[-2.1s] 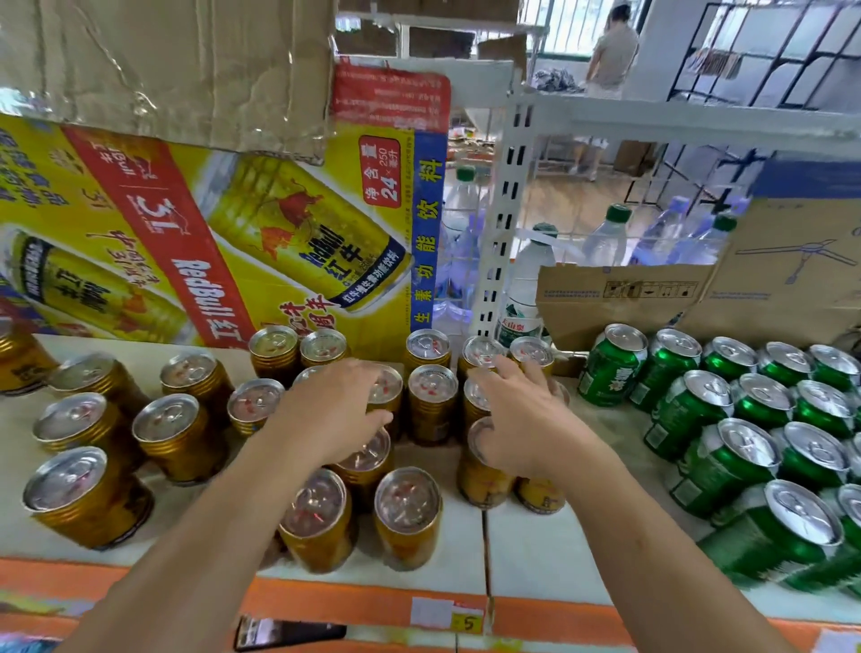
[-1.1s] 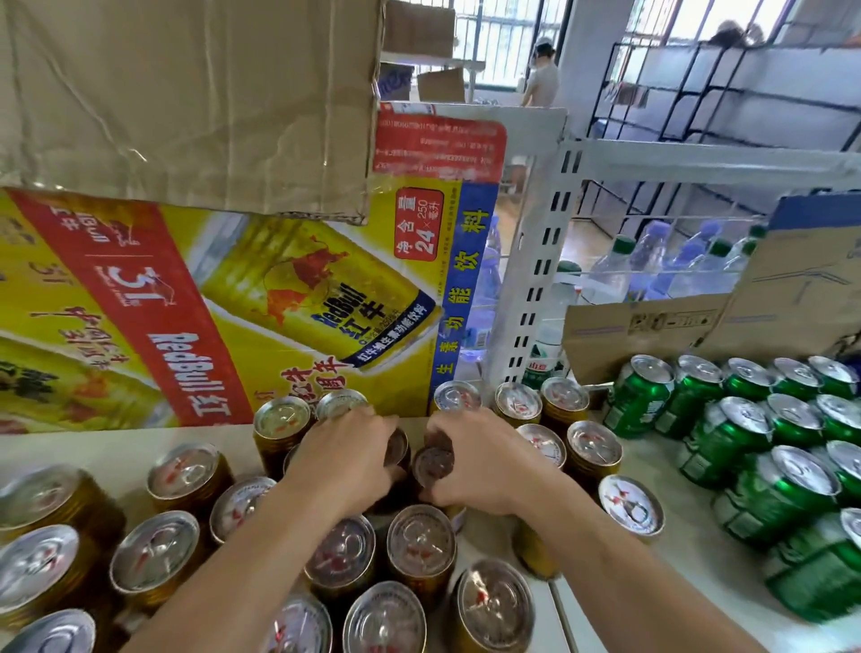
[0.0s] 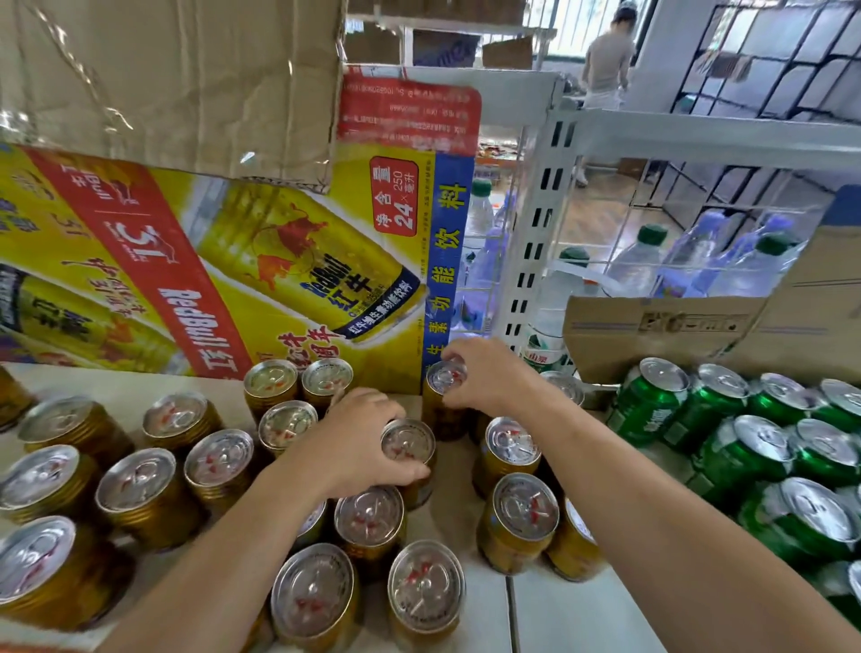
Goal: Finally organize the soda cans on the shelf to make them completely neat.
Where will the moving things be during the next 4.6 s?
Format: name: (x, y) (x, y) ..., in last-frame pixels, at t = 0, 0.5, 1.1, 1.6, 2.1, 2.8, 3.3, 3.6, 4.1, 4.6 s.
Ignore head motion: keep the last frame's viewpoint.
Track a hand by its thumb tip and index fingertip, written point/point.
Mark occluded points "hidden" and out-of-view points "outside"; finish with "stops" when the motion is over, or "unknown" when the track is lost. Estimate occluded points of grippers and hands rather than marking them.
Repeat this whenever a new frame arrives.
gold Red Bull can: (408, 458) (408, 458) (413, 454) (420, 451) (442, 453) (449, 439) stops
gold Red Bull can: hidden hidden (362, 436) (362, 435) (361, 432) (383, 416) (445, 472) (461, 486) (455, 473) (458, 503)
left hand: (429, 474)/(411, 423) (434, 487)/(411, 426) (383, 433)/(379, 389) (382, 437)/(372, 382) (379, 439)/(369, 383) (416, 414)/(404, 343) (480, 467)/(475, 383) (504, 477)/(495, 390) (490, 452)/(478, 384) (482, 536)/(481, 438)
right hand: (444, 393)/(439, 351) (449, 380)/(447, 351) (389, 451)/(422, 408) (410, 455)/(410, 393) (432, 453)/(437, 396) (480, 401)/(484, 384) (495, 414)/(499, 391) (503, 417)/(508, 398) (510, 421)/(510, 396) (505, 467)/(501, 417)

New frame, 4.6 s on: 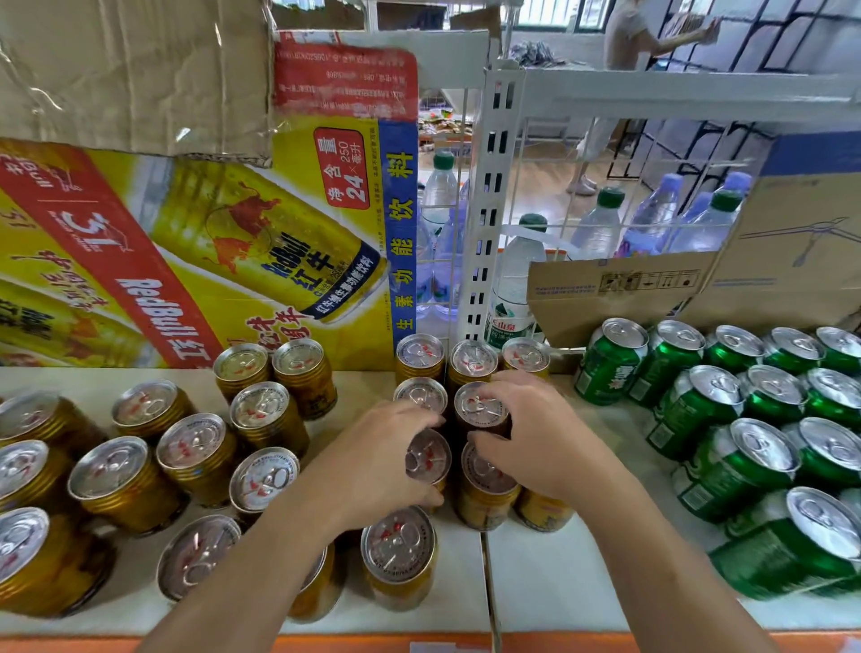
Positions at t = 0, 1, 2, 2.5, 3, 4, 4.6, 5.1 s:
gold Red Bull can: hidden hidden (340, 489) (326, 440) (328, 432) (559, 550) (595, 581) (602, 586)
gold Red Bull can: hidden hidden (278, 467) (261, 483) (263, 474) (461, 484) (529, 568) (528, 579)
left hand: (451, 494)/(449, 403) (428, 428)/(414, 440) (307, 456)/(311, 422) (305, 482)/(294, 424) (305, 477)/(288, 449) (501, 469)/(475, 361) (573, 539)/(530, 475) (569, 588)/(521, 491)
right hand: (471, 428)/(467, 382) (459, 428)/(470, 387) (334, 491)/(345, 461) (311, 432)/(321, 398) (304, 418)/(328, 396) (540, 493)/(578, 495) (553, 551)/(592, 512) (580, 594)/(579, 525)

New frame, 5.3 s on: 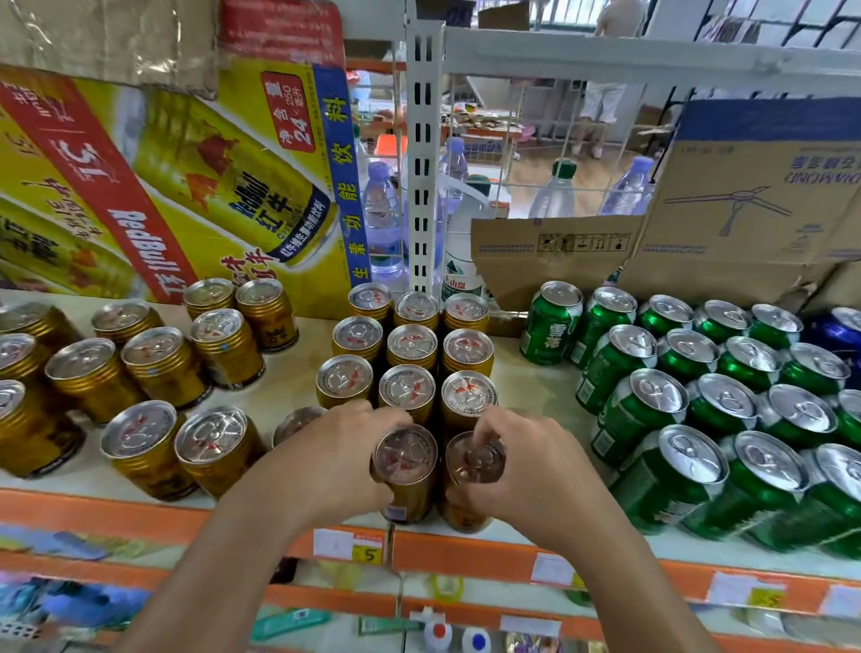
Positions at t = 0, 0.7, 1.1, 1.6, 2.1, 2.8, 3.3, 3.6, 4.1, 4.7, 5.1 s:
gold Red Bull can: (472, 478) (463, 479) (462, 481) (463, 472) (464, 473) (445, 478) (472, 457) stops
gold Red Bull can: (297, 429) (297, 429) (297, 429) (297, 429) (297, 429) (308, 470) (310, 456) (328, 455) (331, 456) (343, 454) (343, 454)
gold Red Bull can: (222, 452) (222, 452) (222, 452) (222, 452) (222, 452) (222, 452) (228, 462) (229, 460) (227, 452) (241, 409) (245, 369)
gold Red Bull can: (149, 448) (149, 448) (149, 448) (149, 448) (149, 448) (149, 448) (149, 448) (149, 448) (149, 448) (152, 454) (153, 401)
left hand: (404, 491)/(420, 413) (420, 493)/(388, 434) (405, 489)/(396, 434) (419, 482)/(410, 410) (414, 479)/(416, 391) (338, 416)/(339, 373) (244, 461)/(246, 407) (253, 456)/(247, 396) (259, 451)/(253, 375) (196, 461)/(208, 374) (202, 403)/(187, 378)
right hand: (441, 483)/(473, 447) (436, 484)/(477, 475) (438, 480)/(480, 476) (442, 470)/(478, 467) (442, 468)/(472, 462) (415, 453)/(429, 448) (295, 449)/(309, 410) (299, 455)/(326, 408) (288, 410)/(312, 371) (248, 399)/(244, 353) (240, 351)/(261, 324)

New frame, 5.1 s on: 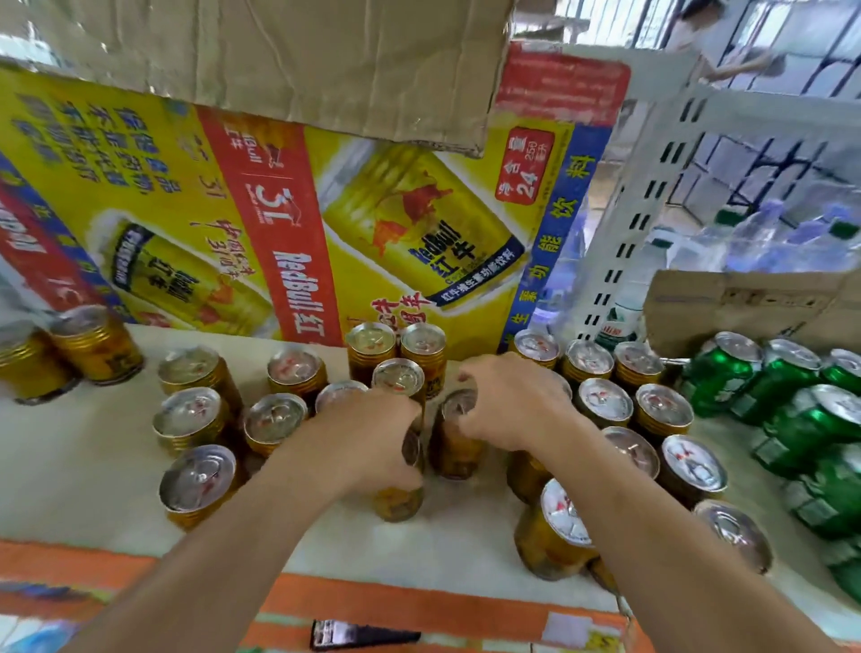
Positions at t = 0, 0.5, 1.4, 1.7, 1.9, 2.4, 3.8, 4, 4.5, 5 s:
gold Red Bull can: (457, 434) (465, 414) (477, 357) (478, 357) (476, 358) hidden (484, 342) stops
gold Red Bull can: (400, 478) (412, 471) (447, 453) (449, 451) (447, 452) (418, 473) (439, 462) (430, 463) (463, 452) (481, 445)
gold Red Bull can: (424, 355) (424, 355) (424, 355) (424, 355) (424, 355) (430, 365) (477, 397) (477, 384) stops
gold Red Bull can: (398, 384) (398, 384) (398, 384) (398, 384) (398, 384) (398, 384) (398, 384) (398, 384) (398, 384) (408, 400)
left hand: (421, 472)/(406, 445) (428, 482)/(427, 440) (465, 462)/(456, 409) (469, 459)/(460, 405) (463, 462)/(456, 411) (437, 487)/(421, 445) (474, 475)/(452, 421) (410, 417)/(404, 384) (407, 421)/(403, 378) (428, 402)/(407, 349)
right hand: (451, 414)/(454, 381) (447, 412)/(459, 372) (466, 354)/(476, 344) (465, 353)/(476, 335) (453, 342)/(454, 316) (426, 364)/(417, 317) (462, 389)/(463, 360) (432, 443)/(431, 411) (446, 442)/(458, 412) (464, 433)/(477, 386)

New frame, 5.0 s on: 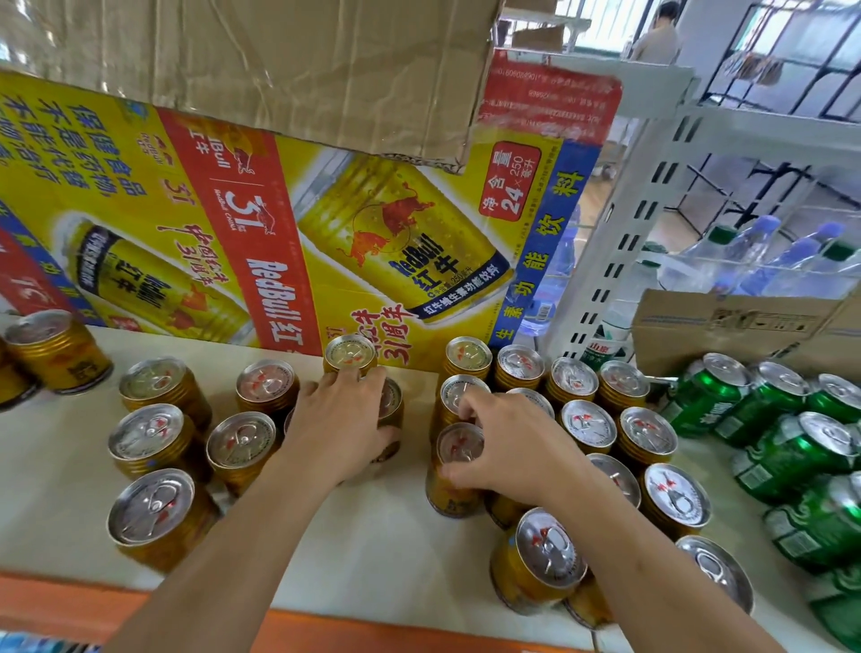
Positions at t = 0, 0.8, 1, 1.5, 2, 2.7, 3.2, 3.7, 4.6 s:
gold Red Bull can: (385, 417) (384, 495) (388, 510) (433, 541) (457, 549) (459, 544) (467, 543) stops
gold Red Bull can: (350, 355) (350, 355) (350, 355) (350, 355) (350, 355) (350, 355) (350, 355) (374, 367) (401, 361)
gold Red Bull can: (316, 433) (316, 433) (316, 433) (316, 433) (316, 433) (316, 433) (330, 444) (327, 442) (357, 426)
left hand: (404, 423)/(385, 365) (394, 506)/(417, 431) (396, 531)/(422, 454) (456, 569)/(451, 474) (481, 598)/(467, 505) (504, 541)/(455, 442) (356, 444)/(333, 393) (348, 448)/(338, 389) (376, 430)/(364, 381)
right hand: (439, 461)/(454, 410) (450, 425)/(457, 410) (455, 430)/(462, 423) (495, 434)/(497, 409) (513, 459)/(508, 417) (511, 462)/(495, 426) (375, 387)/(379, 350) (344, 355)/(372, 332) (373, 348)/(412, 330)

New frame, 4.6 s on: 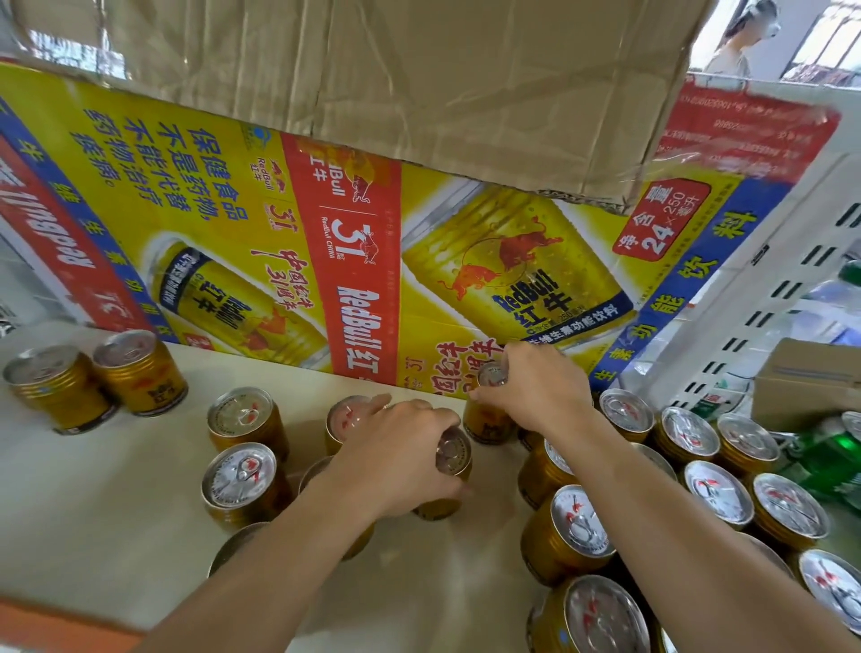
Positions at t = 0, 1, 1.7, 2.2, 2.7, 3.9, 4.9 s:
gold Red Bull can: (491, 401) (505, 394) stops
gold Red Bull can: (445, 471) (479, 454) (510, 453) stops
gold Red Bull can: (351, 421) (351, 421) (351, 421) (351, 421) (351, 421) (419, 462) (492, 522)
gold Red Bull can: (331, 501) (331, 501) (331, 501) (331, 501) (331, 501) (342, 505) (409, 515)
left hand: (479, 485)/(459, 424) (487, 467)/(484, 398) (537, 464)/(507, 410) (503, 380)/(477, 363) (507, 383)/(475, 370) (377, 510)/(342, 441) (440, 534)/(405, 470)
right hand: (465, 387)/(507, 368) (551, 451)/(559, 429) (554, 453)/(559, 417) (560, 444)/(562, 398) (556, 440)/(559, 411) (408, 463)/(380, 402) (483, 538)/(477, 469)

